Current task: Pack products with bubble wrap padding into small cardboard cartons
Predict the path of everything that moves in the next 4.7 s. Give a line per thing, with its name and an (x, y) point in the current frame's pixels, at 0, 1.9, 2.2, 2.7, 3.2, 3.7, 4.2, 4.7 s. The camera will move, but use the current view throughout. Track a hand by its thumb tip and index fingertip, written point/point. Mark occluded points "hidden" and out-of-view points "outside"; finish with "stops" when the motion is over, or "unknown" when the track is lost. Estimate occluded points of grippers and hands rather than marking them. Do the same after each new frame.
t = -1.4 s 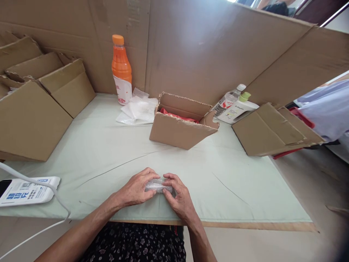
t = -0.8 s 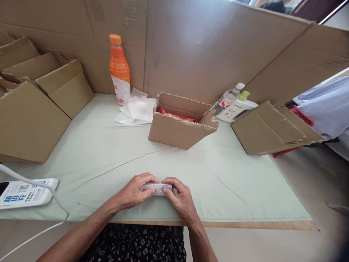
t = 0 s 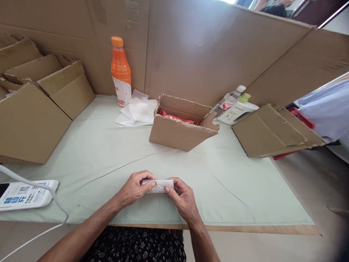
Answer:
small bubble wrap roll: (158, 186) hidden (177, 131) (181, 125) (178, 133) (171, 146) (128, 118) (94, 96)
cardboard carton with red snack packets: (183, 125) (187, 123) (186, 123) (188, 117) (187, 128) (179, 132) (79, 131) (86, 100)
left hand: (155, 181)/(155, 183) (160, 130)/(166, 127) (160, 130)/(165, 127) (158, 129)/(156, 111) (167, 139)/(164, 125) (146, 160)/(139, 137) (79, 173)/(57, 159) (105, 126)/(91, 115)

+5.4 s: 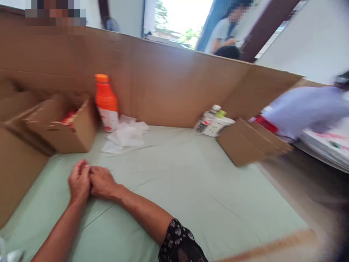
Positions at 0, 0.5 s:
left hand: (91, 165)/(88, 159) (142, 199)/(145, 190)
right hand: (88, 186)/(86, 179) (211, 156)/(207, 150)

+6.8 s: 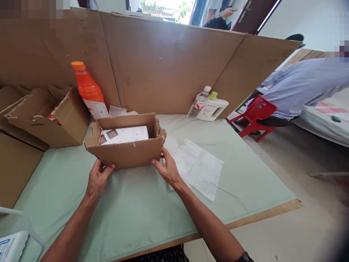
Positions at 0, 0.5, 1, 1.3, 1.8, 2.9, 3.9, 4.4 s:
long bubble wrap sheet: (172, 156) (170, 161) (163, 181) (149, 219) (153, 238) (192, 187) (192, 193) (188, 191)
left hand: (114, 164)/(111, 157) (113, 180)/(111, 172) (144, 200)/(142, 186) (144, 209)/(142, 192) (148, 222)/(152, 207) (178, 192)/(181, 184) (174, 191)/(179, 184) (172, 188)/(176, 181)
right hand: (153, 161)/(153, 147) (171, 182)/(169, 174) (155, 203)/(150, 202) (159, 216)/(156, 207) (171, 202)/(166, 188) (202, 175)/(199, 170) (197, 181)/(193, 176) (193, 180)/(190, 172)

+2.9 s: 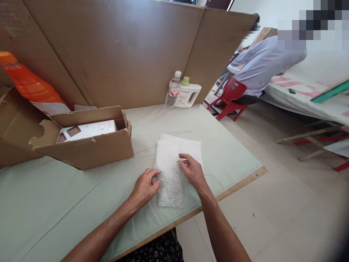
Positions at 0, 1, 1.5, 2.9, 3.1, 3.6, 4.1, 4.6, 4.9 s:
long bubble wrap sheet: (170, 175) (169, 180) (167, 179) (165, 192) (164, 190) (163, 192) (163, 179) (167, 165) (167, 159)
square bubble wrap sheet: (187, 151) (187, 151) (187, 151) (168, 157) (164, 155) (162, 161) (162, 161) (162, 161) (166, 153)
left hand: (158, 182)/(161, 173) (153, 182)/(160, 174) (152, 179)/(157, 172) (151, 160)/(157, 151) (151, 166)/(157, 158) (144, 193)/(153, 185) (142, 202)/(157, 185) (153, 167)/(156, 169) (153, 165)/(156, 158)
right hand: (179, 161)/(178, 156) (174, 168)/(171, 164) (171, 168)/(169, 161) (177, 152)/(174, 147) (169, 159)/(166, 154) (179, 203)/(167, 197) (174, 191)/(169, 189) (182, 189)/(178, 181) (170, 176)/(164, 169)

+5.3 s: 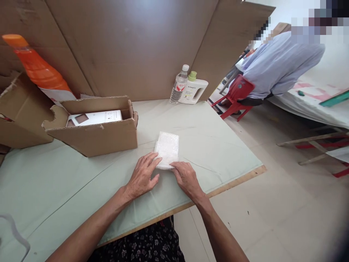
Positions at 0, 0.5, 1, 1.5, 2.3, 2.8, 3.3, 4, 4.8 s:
long bubble wrap sheet: (167, 154) (160, 163) (159, 160) (156, 166) (155, 165) (154, 163) (150, 169) (142, 174) (129, 183)
square bubble wrap sheet: (167, 148) (157, 158) (159, 156) (154, 163) (153, 163) (153, 162) (148, 170) (138, 177) (122, 186)
left hand: (155, 173)/(162, 161) (153, 170)/(156, 166) (152, 172)/(155, 162) (151, 174)/(154, 169) (150, 168)/(153, 164) (146, 165)/(143, 154) (134, 173)/(126, 160) (141, 184)/(142, 173) (132, 182)/(131, 168)
right hand: (174, 168)/(168, 166) (173, 178)/(171, 168) (169, 173)/(162, 168) (165, 174)/(161, 168) (163, 168)/(159, 164) (158, 171)/(157, 164) (157, 173)/(157, 169) (148, 181)/(148, 176) (133, 191)/(133, 172)

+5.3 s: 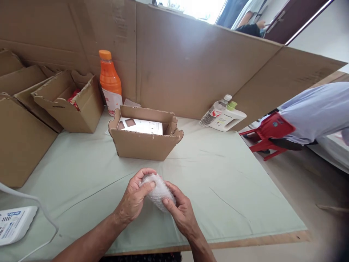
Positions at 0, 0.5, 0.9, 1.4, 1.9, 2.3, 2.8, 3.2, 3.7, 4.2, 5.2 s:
cardboard carton with white product box: (145, 135) (145, 135) (145, 135) (145, 135) (145, 135) (145, 135) (145, 135) (145, 135) (163, 133) (91, 143) (31, 139)
long bubble wrap sheet: (158, 191) (171, 119) (170, 125) (167, 126) (169, 129) (169, 132) (165, 125) (166, 125) (181, 127) (116, 125) (45, 107)
square bubble wrap sheet: (158, 191) (171, 119) (170, 125) (167, 126) (169, 129) (169, 132) (165, 125) (166, 125) (181, 127) (116, 125) (45, 107)
left hand: (155, 181)/(154, 174) (148, 172)/(153, 163) (146, 169)/(151, 163) (145, 168)/(149, 163) (145, 168)/(150, 163) (146, 168)/(151, 164) (148, 169)/(151, 165) (128, 160)/(127, 152) (140, 154)/(132, 138) (68, 178)/(49, 167) (94, 194)/(87, 178)
right hand: (165, 197)/(161, 182) (178, 121)/(177, 114) (177, 121)/(179, 125) (170, 119)/(174, 124) (171, 125)/(168, 131) (165, 129)/(165, 132) (167, 124)/(164, 128) (195, 124)/(193, 122) (178, 147)/(181, 144) (122, 146)/(122, 136) (90, 159)/(84, 156)

